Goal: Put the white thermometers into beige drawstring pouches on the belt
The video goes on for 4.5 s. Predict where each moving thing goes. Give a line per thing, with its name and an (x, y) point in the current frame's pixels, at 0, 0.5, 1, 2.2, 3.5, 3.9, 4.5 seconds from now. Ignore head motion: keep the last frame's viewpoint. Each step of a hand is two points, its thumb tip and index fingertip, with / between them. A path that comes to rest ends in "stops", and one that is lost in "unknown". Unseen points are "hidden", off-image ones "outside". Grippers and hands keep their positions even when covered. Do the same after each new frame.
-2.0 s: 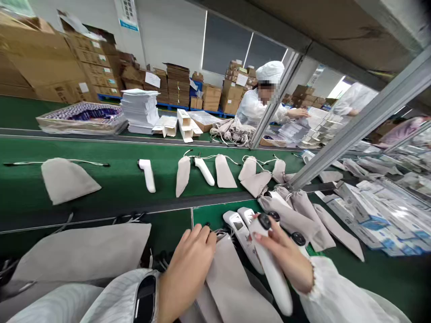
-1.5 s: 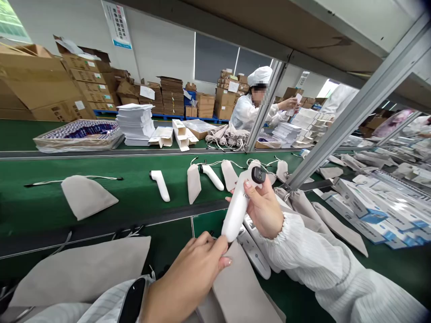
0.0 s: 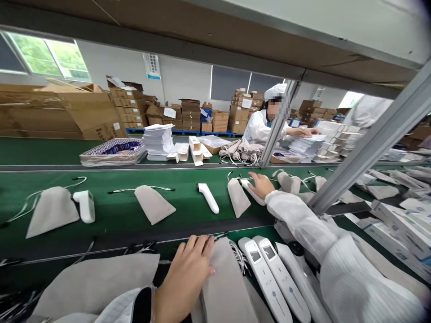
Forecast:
white thermometer: (253, 192) (257, 179) (234, 196) hidden hidden hidden hidden
white thermometer: (209, 197) (209, 197) (209, 197) (209, 197) (209, 197) (274, 192) (273, 183)
beige drawstring pouch: (226, 285) (226, 285) (221, 284) (259, 264) (274, 237) (285, 261) (285, 261)
left hand: (210, 267)/(218, 246) (206, 257)/(218, 245) (216, 249)/(214, 260) (220, 248)/(225, 234) (212, 239)/(217, 228) (208, 241)/(217, 229) (216, 237)/(216, 242)
right hand: (252, 185)/(253, 174) (257, 172)/(266, 161) (238, 183)/(244, 168) (261, 258)/(228, 245) (241, 205)/(242, 211) (267, 189)/(266, 186) (271, 179)/(273, 171)

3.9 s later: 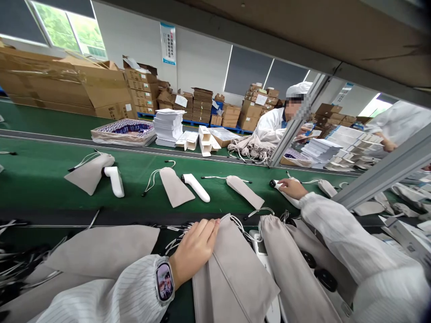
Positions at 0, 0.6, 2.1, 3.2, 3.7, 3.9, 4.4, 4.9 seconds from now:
white thermometer: (287, 193) (287, 184) hidden hidden hidden hidden hidden hidden
white thermometer: (197, 188) (197, 188) (197, 188) (253, 178) hidden hidden hidden hidden
white thermometer: (114, 180) (114, 180) (114, 180) (114, 180) (114, 180) (114, 180) (114, 180) (233, 190)
beige drawstring pouch: (242, 267) (248, 265) (279, 179) hidden hidden hidden hidden hidden
beige drawstring pouch: hidden hidden (230, 277) (231, 287) (219, 286) (210, 298) (237, 264) hidden
left hand: (211, 233)/(221, 222) (220, 230)/(220, 236) (225, 251)/(227, 241) (223, 253)/(215, 258) (227, 234)/(221, 241) (226, 238)/(221, 249) (248, 303)/(255, 304) (222, 270)/(229, 269)
right hand: (275, 190)/(275, 186) (281, 180)/(284, 172) (286, 178)/(293, 172) (256, 170)/(260, 152) (230, 220)/(233, 240) (240, 240)/(249, 263) (237, 252)/(231, 232) (231, 185)/(232, 174)

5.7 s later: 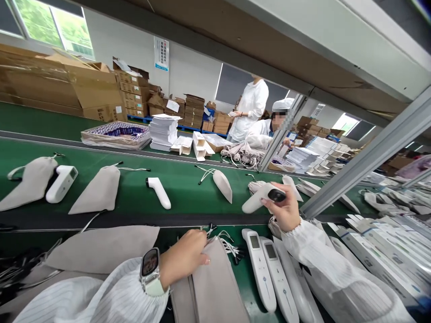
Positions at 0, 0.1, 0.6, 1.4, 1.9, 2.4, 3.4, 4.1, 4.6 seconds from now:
white thermometer: (260, 197) (257, 204) (248, 198) hidden hidden hidden hidden hidden hidden
white thermometer: (160, 192) (160, 192) (160, 192) (160, 192) (160, 192) (160, 192) (229, 209) (239, 200) hidden
beige drawstring pouch: (217, 283) (217, 282) (227, 278) (211, 258) (227, 256) (251, 194) (260, 194) hidden hidden
beige drawstring pouch: hidden hidden hidden hidden hidden (228, 251) (228, 251) (223, 285) (194, 263)
left hand: (208, 258)/(205, 253) (207, 259)/(203, 258) (229, 254)/(225, 250) (221, 234)/(219, 242) (232, 235)/(238, 252) unknown
right hand: (261, 202)/(269, 190) (264, 200)/(273, 185) (259, 191)/(265, 176) (221, 227)/(219, 240) (224, 269)/(217, 235) (240, 183)/(240, 175) (222, 196)/(226, 183) (249, 185)/(252, 178) (230, 208)/(223, 215)

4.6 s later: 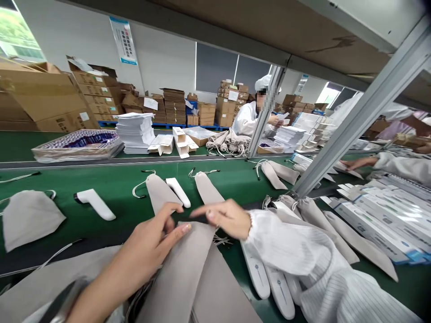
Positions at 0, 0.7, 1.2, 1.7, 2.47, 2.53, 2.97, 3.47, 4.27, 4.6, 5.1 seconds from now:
white thermometer: (178, 192) (178, 192) (178, 192) (178, 192) (178, 192) (178, 192) (178, 192) (245, 171) (261, 209) (240, 195) hidden
beige drawstring pouch: (181, 274) (232, 177) (249, 172) (249, 172) hidden hidden hidden hidden hidden hidden hidden
beige drawstring pouch: hidden hidden (291, 181) (257, 161) (257, 161) (257, 161) (257, 161) hidden hidden hidden hidden
beige drawstring pouch: hidden hidden (330, 236) (300, 203) (274, 159) (274, 159) (274, 159) hidden hidden hidden hidden
beige drawstring pouch: (362, 244) (362, 244) (362, 244) (362, 244) (362, 244) (343, 221) (281, 147) hidden hidden hidden hidden
beige drawstring pouch: hidden (228, 268) (228, 268) (228, 268) (228, 268) (228, 268) (228, 268) (228, 268) (231, 275) (234, 279) (220, 260)
left hand: (187, 226)/(183, 232) (220, 281)/(234, 257) (219, 277)/(233, 256) (217, 277)/(229, 265) (213, 231)/(210, 218) (212, 230)/(209, 217) (211, 231)/(211, 225) (206, 245)/(204, 239) (211, 234)/(209, 241) (224, 235)/(224, 248) (210, 228)/(196, 243)
right hand: (211, 208)/(207, 215) (248, 169)/(250, 161) (289, 171)/(290, 176) (294, 215)/(300, 196) unknown

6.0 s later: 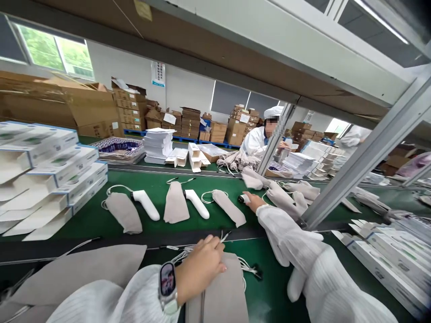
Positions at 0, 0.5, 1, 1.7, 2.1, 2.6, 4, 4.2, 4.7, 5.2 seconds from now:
white thermometer: (246, 199) (250, 216) (259, 214) (259, 215) (246, 233) hidden hidden hidden hidden hidden
white thermometer: (197, 204) (197, 204) (197, 204) (197, 204) (197, 204) (197, 204) (263, 200) (274, 194) (250, 226) (237, 235)
beige drawstring pouch: (226, 292) (226, 292) (226, 292) (229, 314) (241, 307) (251, 290) hidden hidden hidden hidden
beige drawstring pouch: hidden hidden hidden hidden hidden hidden (234, 308) (234, 308) (235, 319) (234, 303)
left hand: (228, 266)/(229, 260) (219, 288)/(217, 272) (217, 268)/(220, 271) (219, 282)/(214, 290) (237, 277)/(229, 286) (227, 259)/(212, 284) (212, 283)/(231, 269) (218, 276)/(233, 273) (219, 264)/(221, 272) (235, 258)/(228, 268)
right hand: (246, 205)/(243, 194) (252, 209)/(258, 189) (264, 204)/(268, 194) (263, 204)/(267, 195) (253, 218)/(251, 205) (268, 232)/(252, 224) (263, 202)/(264, 196) (271, 195)/(278, 183) (255, 221)/(259, 200) (244, 222)/(235, 224)

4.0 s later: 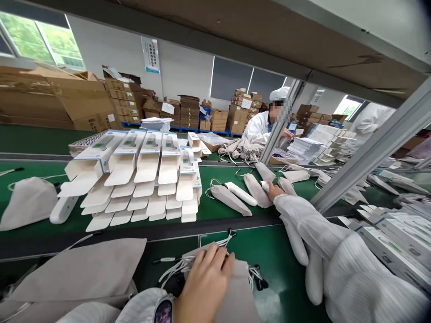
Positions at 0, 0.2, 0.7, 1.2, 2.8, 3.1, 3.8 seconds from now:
white thermometer: (267, 188) (279, 181) (254, 216) (239, 227) hidden hidden hidden
white thermometer: (241, 193) (241, 193) (241, 193) (241, 193) hidden (281, 243) (232, 224)
beige drawstring pouch: (239, 294) (239, 294) (240, 306) (239, 295) hidden hidden hidden
left hand: (216, 272)/(236, 257) (222, 265)/(238, 261) (223, 254)/(225, 261) (239, 249)/(231, 259) (213, 271)/(221, 271) (207, 267)/(211, 266) (206, 264)/(204, 269)
right hand: (267, 189)/(268, 183) (275, 181)/(283, 169) (259, 211)/(263, 188) (247, 212)/(238, 214) unknown

